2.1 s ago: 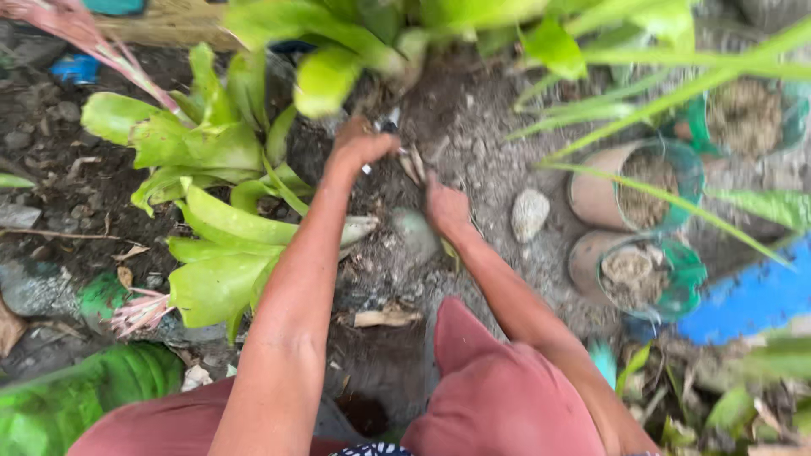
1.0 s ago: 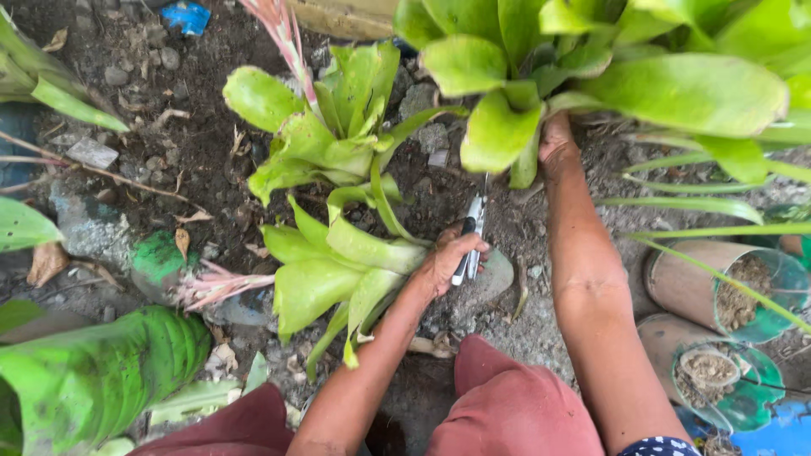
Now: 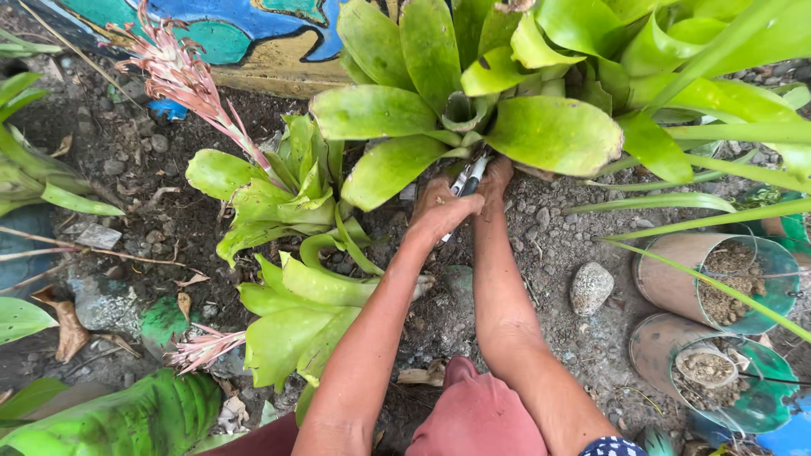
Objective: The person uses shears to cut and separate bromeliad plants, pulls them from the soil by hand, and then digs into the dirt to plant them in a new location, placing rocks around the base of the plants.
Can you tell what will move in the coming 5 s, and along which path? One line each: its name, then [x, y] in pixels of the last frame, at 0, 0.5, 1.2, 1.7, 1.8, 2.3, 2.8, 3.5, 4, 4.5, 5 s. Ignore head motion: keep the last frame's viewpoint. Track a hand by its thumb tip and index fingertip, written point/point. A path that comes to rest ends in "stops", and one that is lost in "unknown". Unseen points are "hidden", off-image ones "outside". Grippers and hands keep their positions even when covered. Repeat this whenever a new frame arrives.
black and white pruning shears: [469, 181] [458, 181] [465, 192] [466, 199] [461, 194] [467, 185] [473, 196] [460, 219] [454, 198] [460, 194] [457, 247]
bunch of withered bromeliad leaves: [495, 179] [514, 168] [479, 202] [512, 186] [512, 190] [514, 189] [526, 240] [514, 154] [494, 199] [482, 197] [525, 169]
left hand: [479, 200]/[460, 196] [471, 201]/[454, 193] [471, 226]/[438, 196] [475, 228]/[442, 201] [474, 226]/[441, 201] [479, 215]/[444, 195] [479, 221]/[450, 207] [464, 250]/[438, 220] [478, 212]/[445, 195] [483, 205]/[458, 201] [490, 203]/[484, 192]
right hand: [500, 135]/[491, 132] [503, 145]/[502, 138] [499, 150]/[504, 139] [532, 158]/[519, 149] [515, 164]/[512, 150] [525, 164]/[512, 159] [522, 216]/[515, 221] [482, 133]/[488, 114] [475, 153]/[475, 141] [471, 138]/[472, 130] [478, 121]/[477, 119]

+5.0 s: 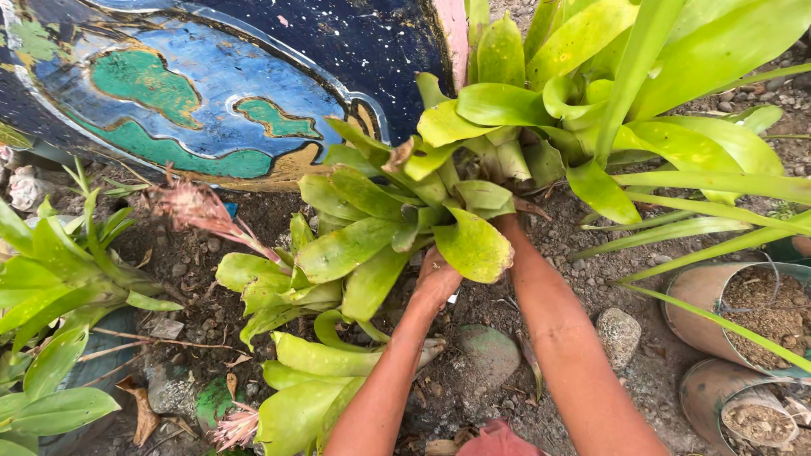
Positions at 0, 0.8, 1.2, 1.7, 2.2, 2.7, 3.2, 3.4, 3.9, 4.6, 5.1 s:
black and white pruning shears: [452, 296] [459, 231] [460, 231] [459, 228] [456, 229] [456, 224] [454, 239] [452, 244] [455, 251] [452, 252] [436, 267]
bunch of withered bromeliad leaves: [522, 206] [540, 259] [535, 230] [520, 203] [511, 197] [484, 250] [488, 217] [481, 219] [482, 222] [487, 209] [511, 226]
left hand: [474, 249]/[471, 239] [471, 251]/[450, 251] [470, 255]/[448, 246] [470, 252]/[445, 238] [467, 250]/[451, 246] [467, 254]/[449, 242] [466, 264]/[445, 254] [464, 270]/[442, 257] [467, 276]/[442, 260] [462, 279]/[430, 254] [448, 301]/[427, 281]
right hand: [465, 172]/[465, 171] [530, 237]/[531, 240] [545, 194]/[548, 191] [507, 188]/[515, 183] [524, 193]/[526, 189] [507, 248]/[503, 242] [500, 219]/[505, 189] [487, 200]/[484, 185] [485, 193]/[486, 178] [494, 202]/[490, 191] [536, 224]/[531, 215]

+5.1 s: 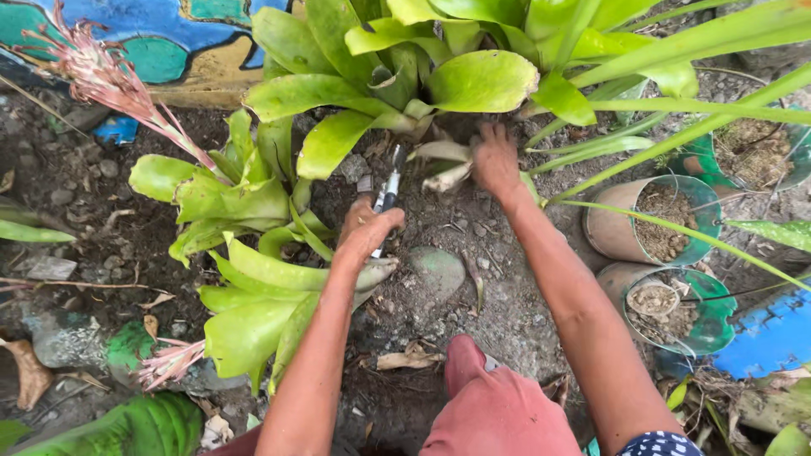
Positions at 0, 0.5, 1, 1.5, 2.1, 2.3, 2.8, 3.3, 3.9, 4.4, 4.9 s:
black and white pruning shears: [387, 193] [395, 210] [389, 208] [397, 205] [399, 207] [399, 211] [442, 222] [517, 276] [512, 256] [453, 193] [428, 227]
bunch of withered bromeliad leaves: [454, 162] [431, 141] [431, 149] [436, 132] [427, 147] [422, 144] [507, 238] outside hidden hidden hidden
left hand: [399, 223]/[376, 210] [405, 236]/[372, 213] [401, 233]/[387, 223] [408, 238]/[376, 215] [410, 232]/[394, 219] [411, 235]/[396, 225] [448, 252]/[431, 240] [509, 316]/[508, 271] [508, 293]/[484, 272] [462, 234]/[448, 213] [433, 252]/[398, 224]
right hand: [477, 160]/[472, 152] [451, 114]/[449, 94] [458, 117]/[452, 99] [458, 97]/[460, 82] [453, 112]/[452, 98] [445, 124]/[443, 121] [524, 256]/[528, 236] outside [642, 351]/[673, 330] [569, 185]/[560, 169] [515, 122]/[510, 113]

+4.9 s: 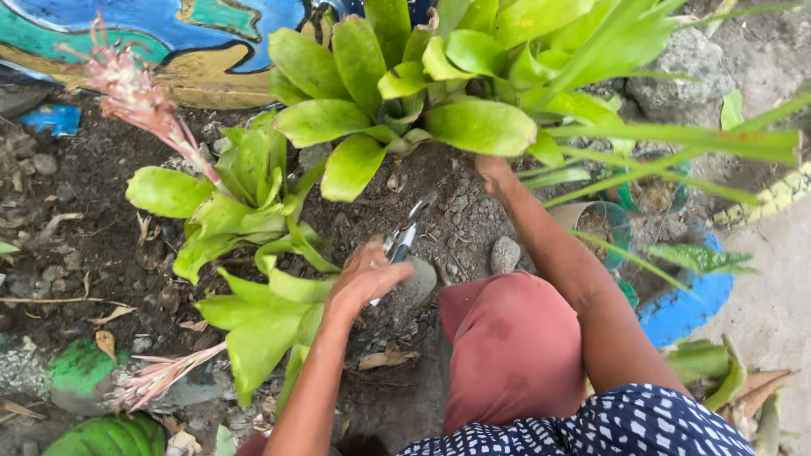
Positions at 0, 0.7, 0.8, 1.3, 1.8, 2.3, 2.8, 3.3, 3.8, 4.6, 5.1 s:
black and white pruning shears: [403, 238] [398, 213] [408, 202] [434, 175] [429, 209] [408, 174] [385, 205] [402, 233] [433, 215] [425, 203] [424, 193]
pale green bromeliad leaf: hidden hidden hidden hidden hidden hidden [448, 158] [486, 188] [489, 181] stops
left hand: [410, 263]/[372, 234] [414, 235]/[375, 219] [423, 227]/[386, 213] [457, 181]/[434, 174] [453, 179]/[442, 167] [422, 144]/[420, 150] [391, 237]/[359, 232] [413, 233]/[408, 236] [437, 222]/[442, 218] [428, 212]/[426, 204] [432, 202]/[426, 193]
right hand: [475, 143]/[471, 134] [463, 73]/[438, 78] [464, 72]/[437, 72] [437, 92]/[428, 87] [451, 105]/[443, 99] [458, 110]/[451, 108] [450, 124]/[434, 124] [492, 193]/[483, 161] [514, 199]/[501, 185] [515, 199]/[503, 189] [514, 206]/[489, 185]

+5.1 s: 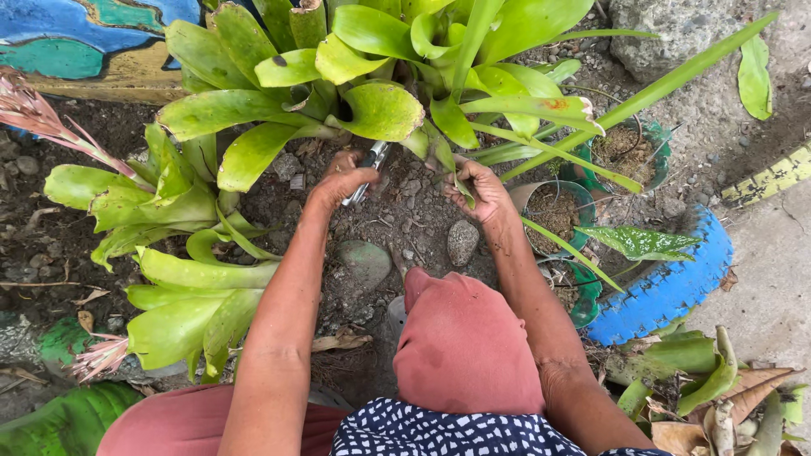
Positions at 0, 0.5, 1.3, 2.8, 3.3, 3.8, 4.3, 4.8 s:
black and white pruning shears: [369, 165] [371, 180] [385, 165] [333, 156] [335, 144] [360, 185] [384, 182] [382, 180]
pale green bromeliad leaf: [437, 152] [445, 149] [499, 190] hidden hidden hidden hidden hidden
left hand: [376, 174]/[374, 165] [374, 184]/[377, 170] [386, 188]/[377, 185] [346, 181]/[323, 173] [345, 167]/[311, 140] [372, 181]/[372, 189] [392, 152]/[396, 167] [392, 145]/[395, 163]
right hand: [460, 175]/[437, 153] [468, 170]/[457, 159] [521, 211]/[511, 172] [406, 188]/[406, 184] [426, 95]/[433, 92] [446, 92]/[435, 91] [439, 89]/[432, 85] [438, 90]/[436, 84]

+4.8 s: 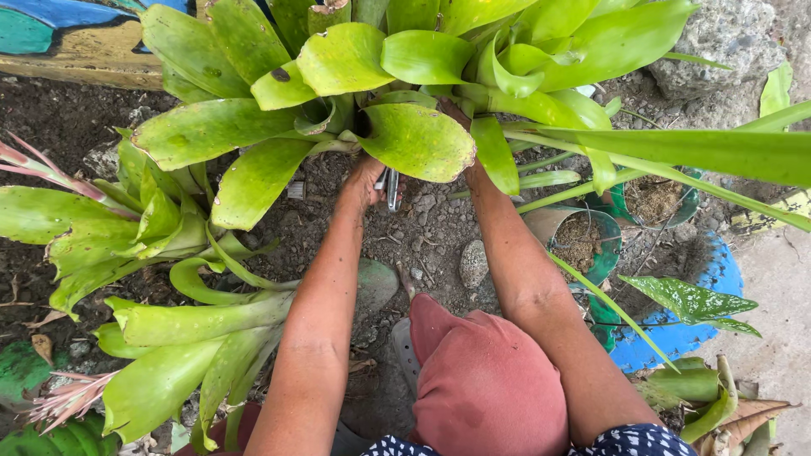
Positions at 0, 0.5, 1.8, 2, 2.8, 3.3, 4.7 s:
black and white pruning shears: [388, 186] [392, 193] [420, 196] [423, 198] [410, 194] [393, 205] [356, 242]
large glossy green bromeliad: [517, 61] [517, 61] [534, 56] [533, 59] [538, 66] [530, 38] [524, 98]
left hand: [400, 148]/[402, 167] [401, 156]/[404, 170] [420, 154]/[430, 165] [410, 151]/[428, 158] [402, 140]/[416, 140] [414, 159]/[415, 164] [366, 266]/[348, 255]
right hand: [457, 91]/[453, 82] [454, 91]/[453, 82] [448, 95]/[444, 89] [448, 97]/[446, 88] [448, 102]/[446, 95] [453, 83]/[464, 74] [439, 121]/[449, 107]

